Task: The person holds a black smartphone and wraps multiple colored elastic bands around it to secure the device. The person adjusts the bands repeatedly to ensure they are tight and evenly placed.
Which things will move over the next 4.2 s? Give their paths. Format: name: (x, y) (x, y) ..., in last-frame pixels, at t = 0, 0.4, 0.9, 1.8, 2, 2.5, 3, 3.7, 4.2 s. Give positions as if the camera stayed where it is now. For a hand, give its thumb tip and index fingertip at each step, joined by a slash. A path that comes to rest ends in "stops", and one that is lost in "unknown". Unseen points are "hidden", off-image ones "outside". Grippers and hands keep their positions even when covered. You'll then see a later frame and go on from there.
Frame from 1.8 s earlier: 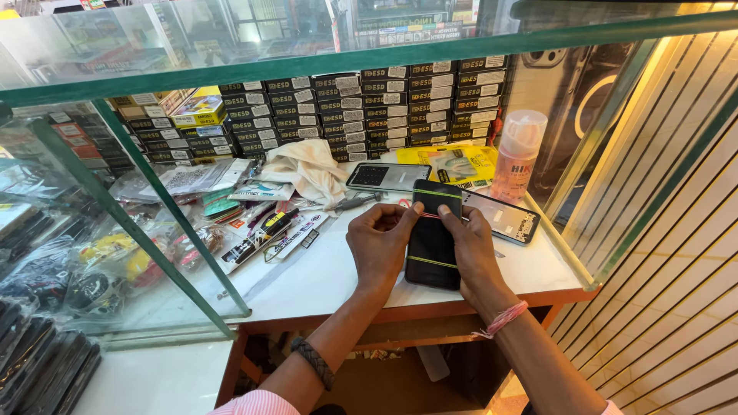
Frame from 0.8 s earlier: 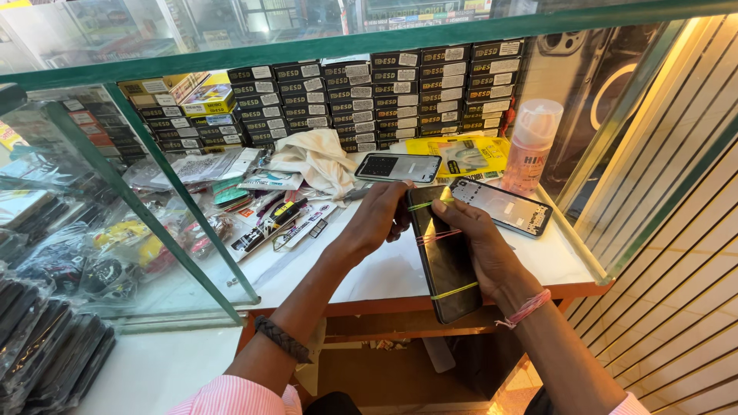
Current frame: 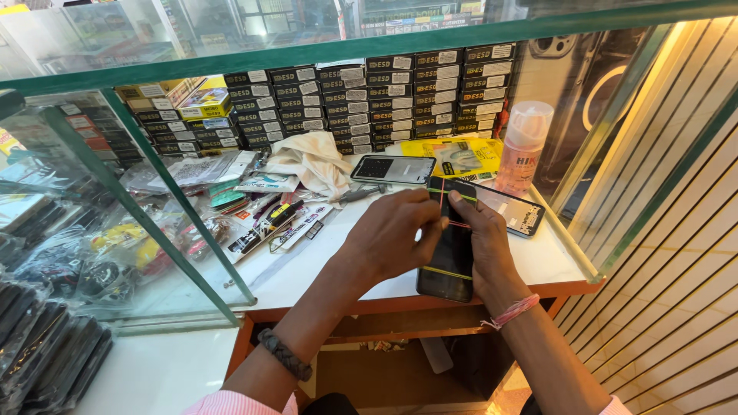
black smartphone wrapped in bands: (449, 240) (457, 230) (454, 231) (444, 237) (433, 247) (427, 262) (437, 231) stops
red elastic band: (443, 201) (455, 209) (449, 233) (436, 234) (424, 247) (415, 260) (428, 231) stops
left hand: (443, 222)/(430, 227) (445, 240)/(427, 248) (428, 286)/(423, 289) (428, 275)/(405, 236) (395, 208)/(395, 198) (390, 173)/(387, 210) (405, 200)/(409, 220) (297, 197)/(290, 190) (289, 190)/(293, 177)
right hand: (457, 193)/(446, 198) (473, 190)/(460, 194) (480, 191)/(465, 195) (457, 193)/(444, 197) (432, 198)/(421, 205) (414, 215)/(410, 229) (457, 187)/(442, 191) (452, 191)/(441, 195) (446, 194)/(436, 198)

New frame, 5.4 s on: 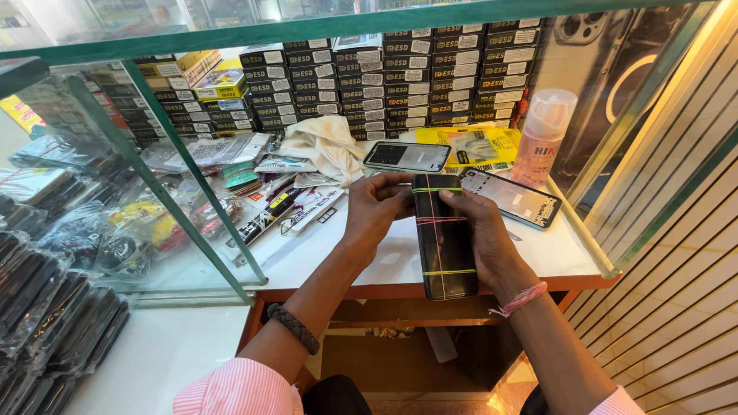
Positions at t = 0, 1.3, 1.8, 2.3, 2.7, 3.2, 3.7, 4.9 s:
black smartphone wrapped in bands: (444, 236) (502, 232) (469, 212) (457, 212) (456, 223) (447, 238) (446, 247) (454, 230)
red elastic band: (437, 237) (514, 232) (482, 217) (471, 217) (470, 236) (463, 239) (465, 249) (470, 236)
red elastic band: hidden hidden hidden (414, 217) (412, 211) (409, 202) (415, 190) (455, 197)
left hand: (411, 188)/(416, 178) (446, 199)/(424, 211) (467, 210)/(463, 212) (401, 193)/(395, 193) (416, 213)/(410, 211) (401, 203)/(406, 195) (416, 189)/(422, 191) (444, 218)/(433, 216)
right hand: (445, 189)/(433, 196) (485, 197)/(479, 207) (498, 178)/(451, 179) (476, 188)/(457, 184) (472, 181)/(456, 188) (454, 190)/(440, 191) (443, 191)/(427, 193) (475, 183)/(467, 183)

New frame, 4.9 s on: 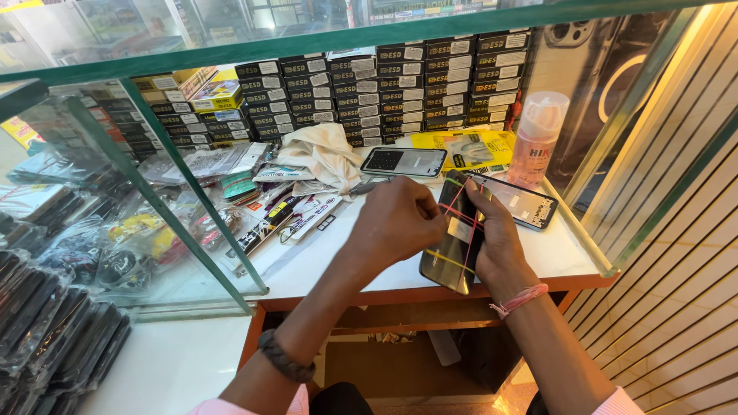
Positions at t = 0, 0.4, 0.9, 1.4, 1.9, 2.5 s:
black smartphone wrapped in bands: (454, 232) (458, 226) (456, 224) (447, 235) (442, 246) (438, 240)
red elastic band: (470, 237) (470, 237) (468, 234) (461, 243) (457, 247) (453, 244)
red elastic band: (453, 199) (451, 218) (444, 225) (436, 232) (429, 241) (426, 235)
left hand: (443, 220)/(432, 219) (433, 254)/(422, 251) (428, 259)/(424, 250) (423, 237)/(410, 242) (424, 158)/(431, 184) (423, 157)/(428, 185)
right hand: (473, 185)/(465, 185) (482, 181)/(474, 184) (485, 182)/(476, 183) (461, 184)/(453, 188) (443, 192)/(433, 189) (447, 188)/(433, 188)

